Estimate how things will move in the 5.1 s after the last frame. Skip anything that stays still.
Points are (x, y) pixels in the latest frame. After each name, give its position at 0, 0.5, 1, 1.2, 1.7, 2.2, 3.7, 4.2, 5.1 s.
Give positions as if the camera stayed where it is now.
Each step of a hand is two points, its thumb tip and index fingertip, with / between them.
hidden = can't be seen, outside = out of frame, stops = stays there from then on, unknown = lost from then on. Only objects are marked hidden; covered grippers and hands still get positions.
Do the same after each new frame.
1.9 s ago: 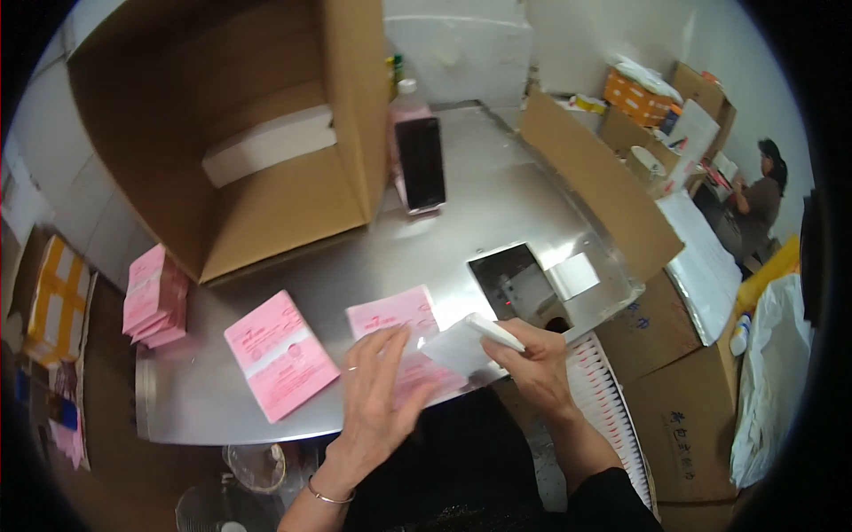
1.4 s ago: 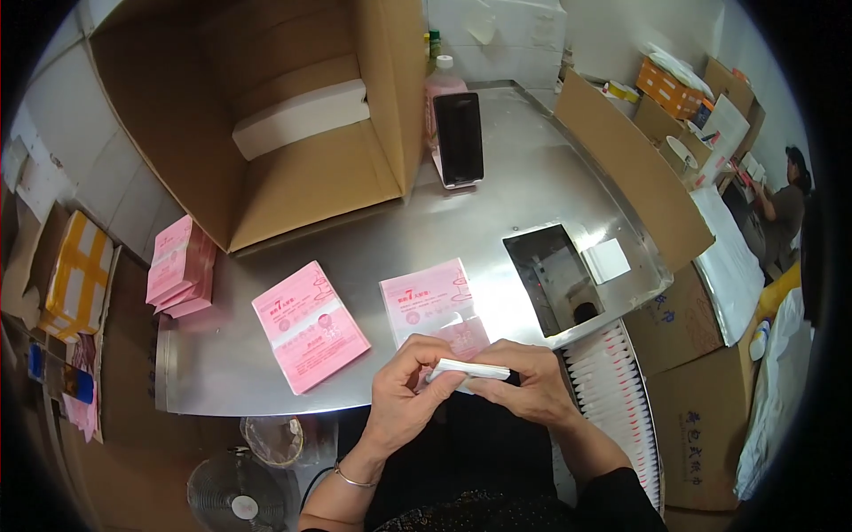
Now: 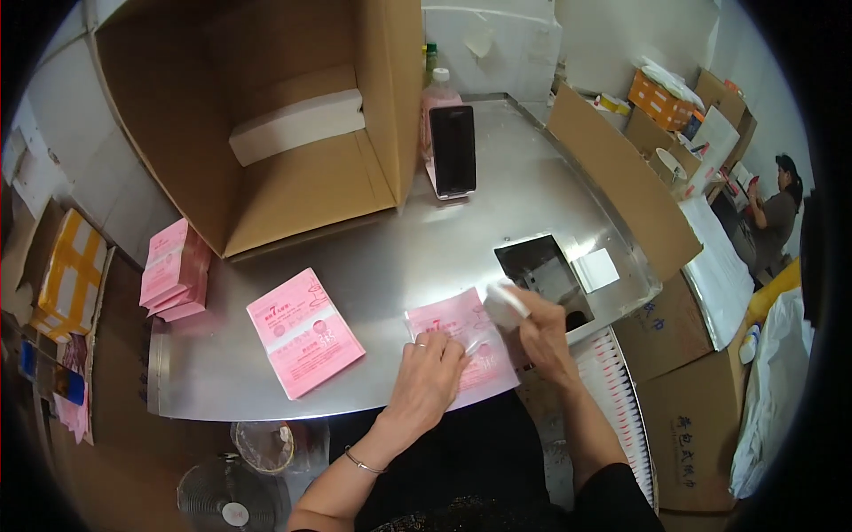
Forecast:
pink plastic tissue wrapper: (461, 348) (449, 323) (452, 333) (449, 333) (451, 328) (438, 321) (442, 321) (420, 317) (423, 329)
folded white tissues: (506, 302) (478, 306) (449, 310) (445, 308) (450, 301) (423, 316) (398, 337) stops
thin stack of white tissues: (595, 270) (595, 270) (595, 270) (595, 270) (595, 270) (556, 303) (609, 276) stops
left hand: (459, 364)/(454, 353) (451, 373)/(431, 319) (453, 369)/(428, 321) (450, 367)/(429, 329) (455, 362)/(439, 324) (483, 370)/(475, 320) (395, 345)/(386, 308) (434, 351)/(422, 329) (315, 275)/(306, 249)
right hand: (504, 326)/(495, 299) (439, 349)/(436, 324) (510, 351)/(499, 334) (570, 312)/(567, 294) (570, 291)/(584, 273) (574, 303)/(569, 312) (576, 307)/(580, 292) (476, 336)/(474, 321) (366, 215)/(369, 187)

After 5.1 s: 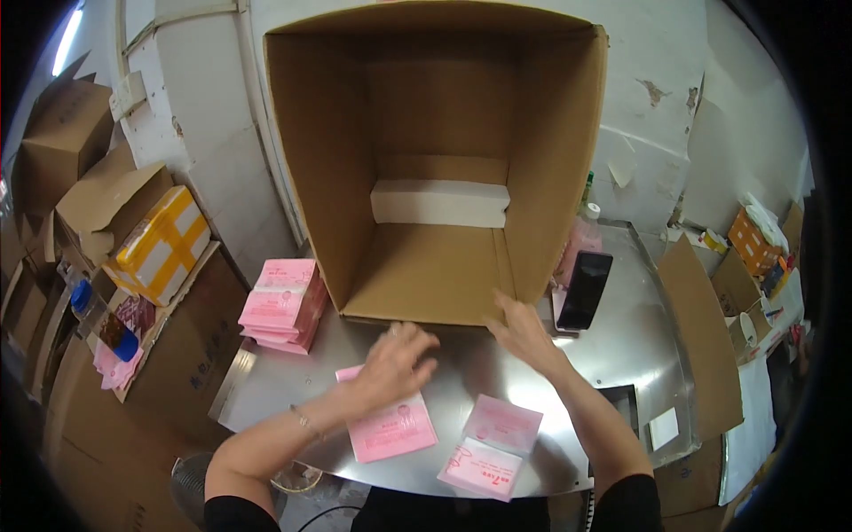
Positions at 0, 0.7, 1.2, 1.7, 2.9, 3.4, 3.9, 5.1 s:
long stack of white tissues: (439, 203) (438, 200) (437, 201) (438, 201) (442, 203) (439, 206) (417, 248) (534, 354)
left hand: (429, 366)/(429, 342) (401, 219)/(366, 197) (394, 211)/(368, 194) (395, 210)/(375, 191) (402, 211)/(385, 181) (410, 214)/(381, 190) (366, 267)/(340, 211) (476, 374)/(458, 333)
right hand: (489, 323)/(497, 295) (478, 217)/(514, 192) (475, 220)/(507, 195) (482, 211)/(519, 196) (483, 215)/(501, 189) (481, 215)/(506, 200) (485, 276)/(515, 260) (586, 380)/(606, 356)

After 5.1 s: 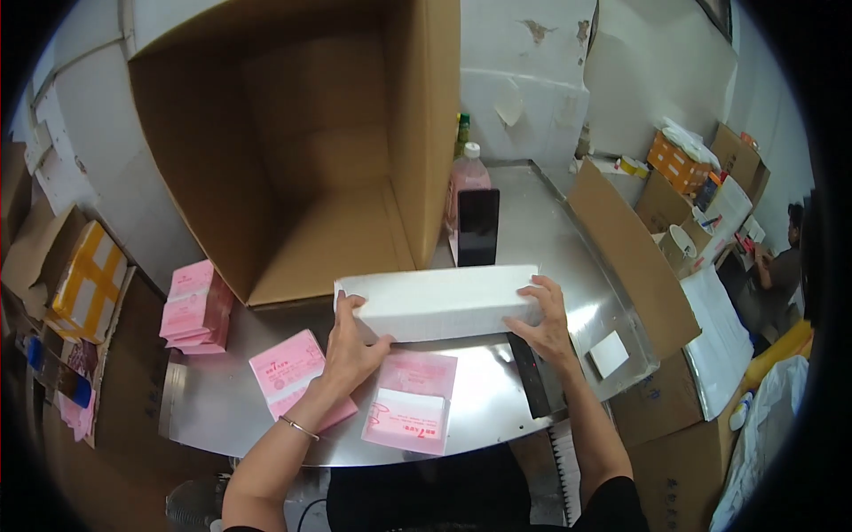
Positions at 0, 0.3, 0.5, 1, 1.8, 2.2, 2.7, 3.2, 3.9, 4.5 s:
thin stack of white tissues: (608, 354) (608, 354) (608, 354) (608, 354) (608, 354) (608, 354) (608, 354) (598, 359) (633, 312) (648, 357)
long stack of white tissues: (438, 303) (444, 304) (443, 303) (426, 307) (398, 316) (402, 306) (581, 279) (580, 279) (571, 285) (598, 300)
left hand: (386, 335)/(358, 298) (382, 344)/(359, 311) (383, 346)/(353, 308) (376, 316)/(343, 283) (370, 319)/(340, 296) (401, 318)/(348, 280) (382, 343)/(355, 291) (449, 311)/(448, 283) (520, 284)/(511, 282) (551, 264)/(545, 269)
right hand: (508, 321)/(523, 292) (503, 327)/(517, 305) (529, 320)/(546, 302) (483, 342)/(492, 297) (524, 322)/(528, 285) (424, 336)/(438, 311) (536, 305)/(531, 288) (575, 379)/(583, 364) (630, 312)/(622, 307) (638, 363)/(629, 362)

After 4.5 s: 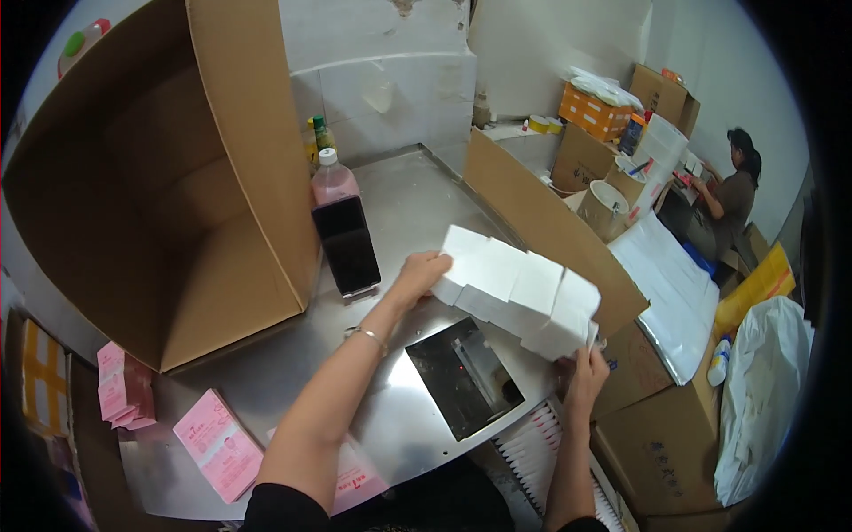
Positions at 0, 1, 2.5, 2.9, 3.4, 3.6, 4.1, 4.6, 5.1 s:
pink plastic tissue wrapper: (351, 473) (327, 450) (385, 437) (424, 386) (482, 382) (482, 382) hidden hidden hidden
pink plastic tissue wrapper: hidden hidden hidden hidden (224, 435) (224, 442) (396, 426) (395, 423) (405, 428)
folded white tissues: hidden hidden hidden hidden hidden hidden (390, 462) (372, 413) hidden
left hand: (452, 259)/(450, 263) (342, 472)/(331, 444) (390, 473)/(383, 435) (362, 471)/(355, 432) (215, 464)/(205, 447) (224, 463)/(222, 455) (392, 469)/(377, 436) (399, 452)/(391, 422) (403, 458)/(389, 433)
right hand: (581, 345)/(570, 344) (544, 303)/(545, 293) (400, 501)/(375, 487) (421, 380)/(421, 367) (536, 307)/(542, 305) (540, 304)/(544, 305) (413, 466)/(394, 454) (514, 336)/(517, 323) (532, 331)/(531, 307)

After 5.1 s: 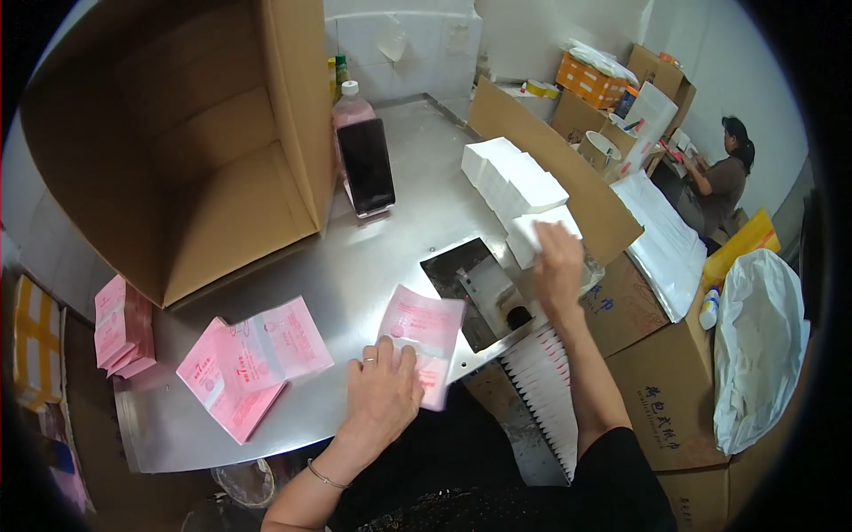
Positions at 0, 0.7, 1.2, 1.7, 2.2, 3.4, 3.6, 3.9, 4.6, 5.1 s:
pink plastic tissue wrapper: (419, 346) (469, 307) (500, 298) hidden hidden hidden hidden hidden hidden hidden
pink plastic tissue wrapper: (277, 346) (360, 336) (379, 346) (404, 335) (391, 347) (462, 301) (492, 299) (492, 299) hidden hidden
pink plastic tissue wrapper: hidden hidden hidden hidden hidden hidden hidden (233, 383) (414, 361) (392, 356)
folded white tissues: hidden hidden hidden (405, 380) (370, 342) hidden hidden hidden hidden hidden
folded white tissues: hidden hidden hidden hidden hidden hidden hidden hidden (474, 270) (368, 335)
left hand: (418, 379)/(404, 351) (343, 381)/(349, 367) (375, 377)/(376, 349) (400, 388)/(385, 346) (399, 371)/(385, 336) (372, 413)/(380, 400) (250, 415)/(251, 408) (229, 404)/(227, 395) (405, 385)/(400, 362) (389, 377)/(383, 341)
right hand: (538, 252)/(537, 227) (482, 305)/(481, 299) (539, 232)/(543, 234) (432, 388)/(416, 371) (518, 255)/(522, 241) (473, 305)/(474, 300) (523, 250)/(523, 236) (535, 240)/(542, 239) (484, 301)/(478, 276) (471, 309)/(468, 289)

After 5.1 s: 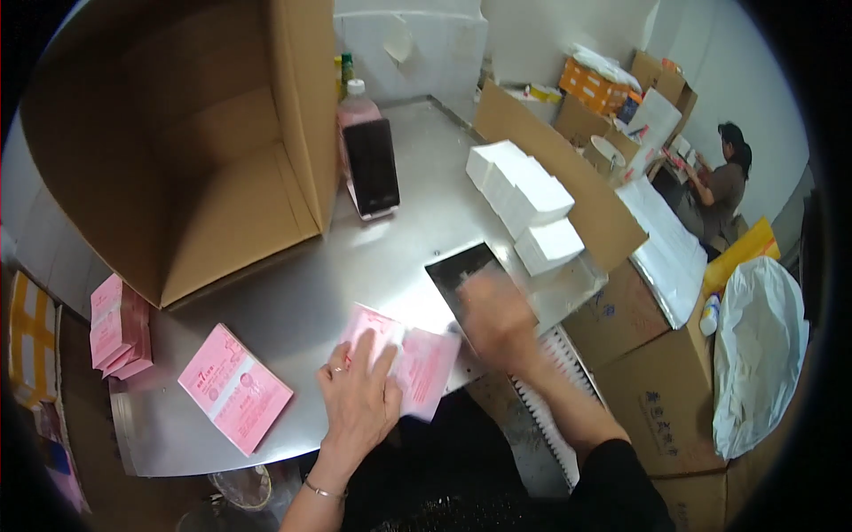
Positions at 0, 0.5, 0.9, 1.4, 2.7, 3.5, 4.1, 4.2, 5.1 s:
pink plastic tissue wrapper: (398, 360) (405, 354) (419, 353) (488, 302) hidden hidden hidden hidden hidden
pink plastic tissue wrapper: hidden hidden hidden (236, 381) (401, 351) (423, 363) (466, 295) (467, 301) hidden
pink plastic tissue wrapper: hidden hidden hidden hidden hidden (240, 386) (240, 386) (240, 386) (414, 355)
left hand: (395, 381)/(389, 345) (414, 382)/(393, 356) (416, 396)/(408, 340) (286, 422)/(288, 408) (410, 381)/(396, 347) (428, 401)/(410, 367) (391, 412)/(391, 373) (383, 417)/(389, 397) (410, 398)/(414, 367)
right hand: (480, 314)/(477, 293) (552, 253)/(550, 240) (420, 379)/(409, 364) (507, 291)/(506, 281) (531, 271)/(533, 256) (495, 290)/(484, 261) (464, 300)/(463, 302) (474, 309)/(476, 313) (467, 354)/(454, 333)

